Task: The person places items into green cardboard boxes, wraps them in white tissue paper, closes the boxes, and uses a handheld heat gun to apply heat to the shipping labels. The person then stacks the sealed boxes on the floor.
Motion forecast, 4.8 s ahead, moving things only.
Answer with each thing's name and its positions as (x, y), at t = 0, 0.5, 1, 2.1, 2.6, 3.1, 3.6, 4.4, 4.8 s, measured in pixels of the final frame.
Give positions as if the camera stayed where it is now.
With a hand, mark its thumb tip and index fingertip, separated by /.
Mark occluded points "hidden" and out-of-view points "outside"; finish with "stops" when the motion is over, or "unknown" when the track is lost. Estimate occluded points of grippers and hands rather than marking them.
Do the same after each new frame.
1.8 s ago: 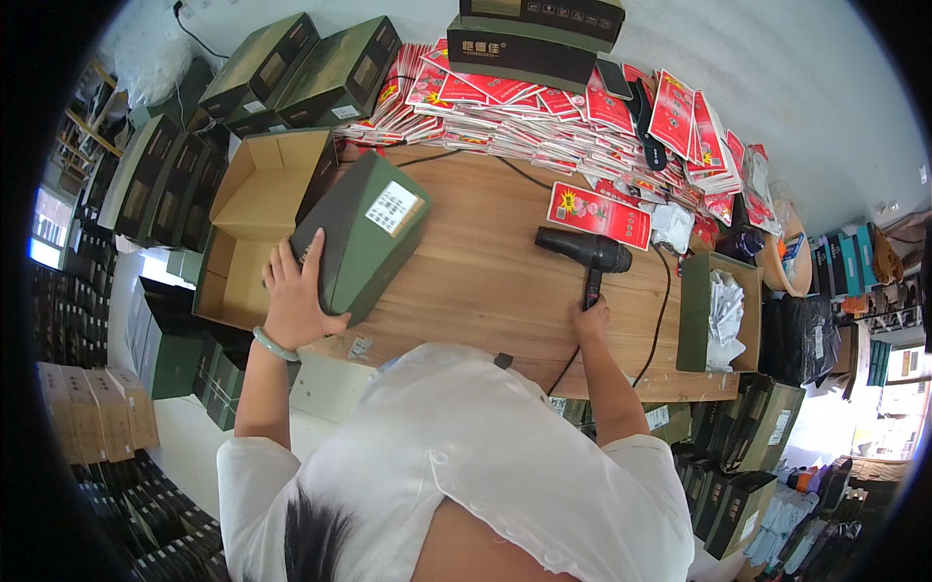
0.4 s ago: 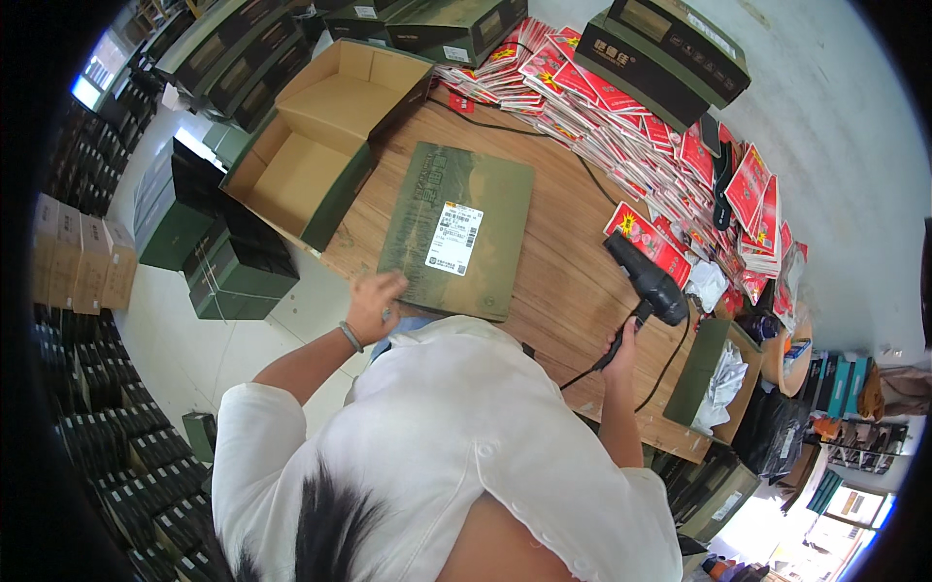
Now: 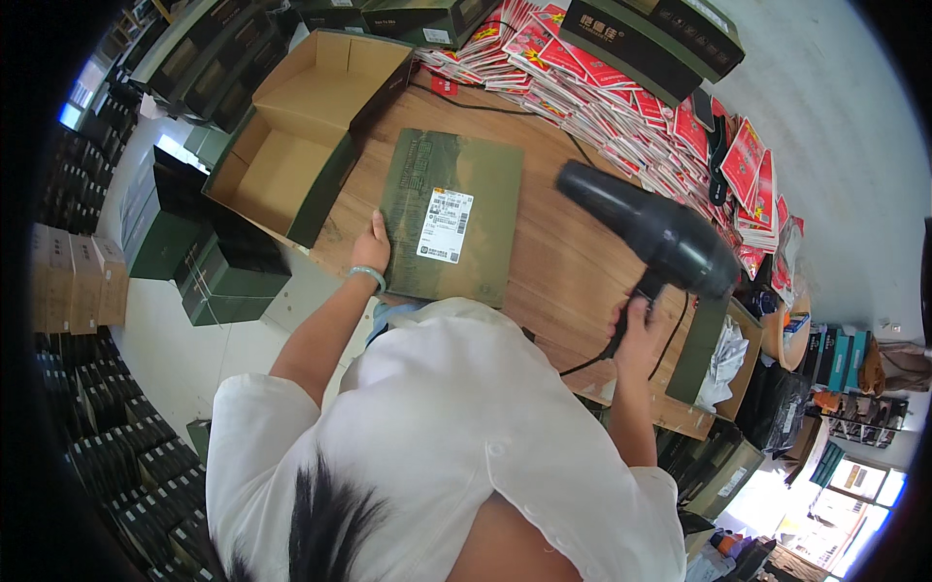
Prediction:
green shoebox with white shipping label: (450, 218) (476, 226) stops
black hair dryer: (658, 233) (548, 186) (516, 193) (553, 214) (532, 173) (519, 180) (496, 221) (553, 213) (550, 179)
left hand: (377, 213)/(377, 221) (401, 195)/(412, 202) (386, 202)/(396, 197) (396, 203)/(401, 200) stops
right hand: (630, 294)/(628, 294) (559, 245)/(579, 248) (533, 249)/(560, 228) (570, 274)/(590, 261) (548, 230)/(576, 216) (534, 238)/(563, 224) (518, 283)/(546, 259) (571, 275)/(591, 261) (565, 236)/(591, 225)

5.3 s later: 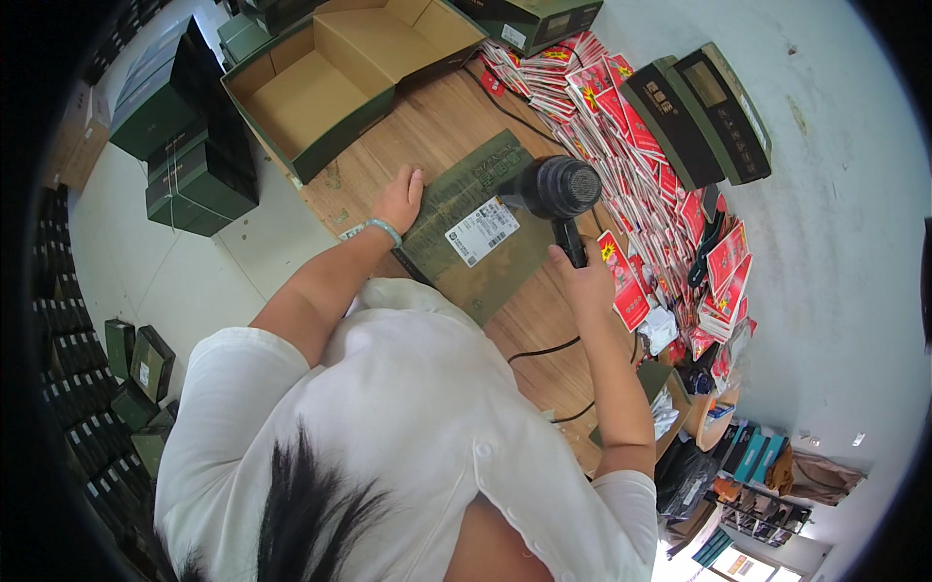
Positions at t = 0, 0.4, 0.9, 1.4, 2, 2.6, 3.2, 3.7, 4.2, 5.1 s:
black hair dryer: (556, 191) (531, 211) (519, 241) (536, 267) (572, 219) (551, 210) (542, 230) (536, 210) (543, 249) (530, 212)
right hand: (552, 250)/(578, 246) (530, 274)/(556, 260) (521, 306)/(546, 289) (539, 330)/(566, 312) (568, 274)/(593, 269) (550, 270)/(577, 259) (546, 290)/(570, 273) (541, 271)/(568, 260) (552, 307)/(575, 292) (533, 275)/(559, 258)

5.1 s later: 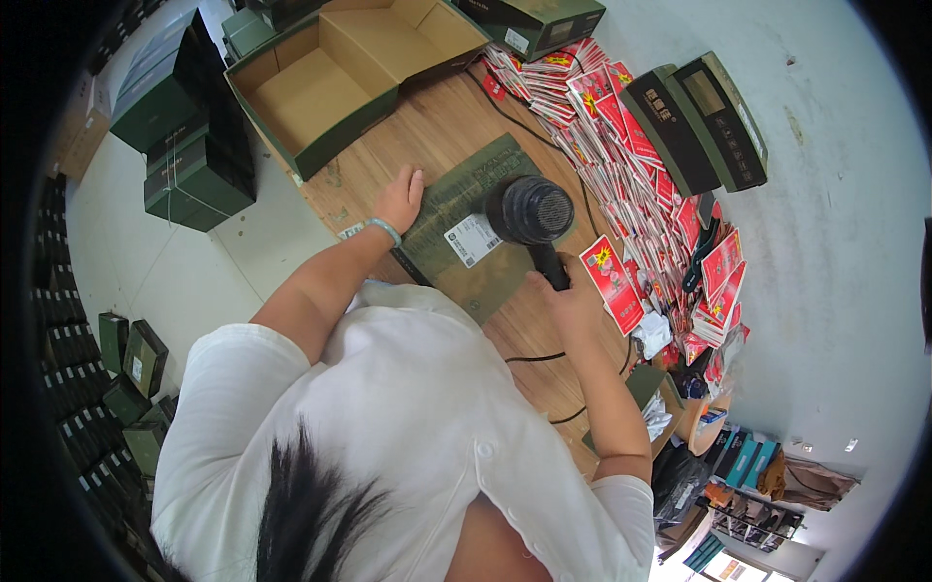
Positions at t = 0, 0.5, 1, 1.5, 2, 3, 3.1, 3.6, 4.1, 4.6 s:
black hair dryer: (530, 214) (542, 253) (557, 204) (519, 242) (562, 234) (603, 259) (610, 263) (597, 315) stops
right hand: (532, 275)/(557, 260) (549, 313)/(574, 295) (551, 260)/(576, 253) (526, 305)/(550, 286) (558, 290)/(578, 281) (580, 302)/(578, 313) (587, 301)/(581, 315) (584, 332)/(567, 341) (494, 203)/(495, 192) (499, 206)/(492, 195)

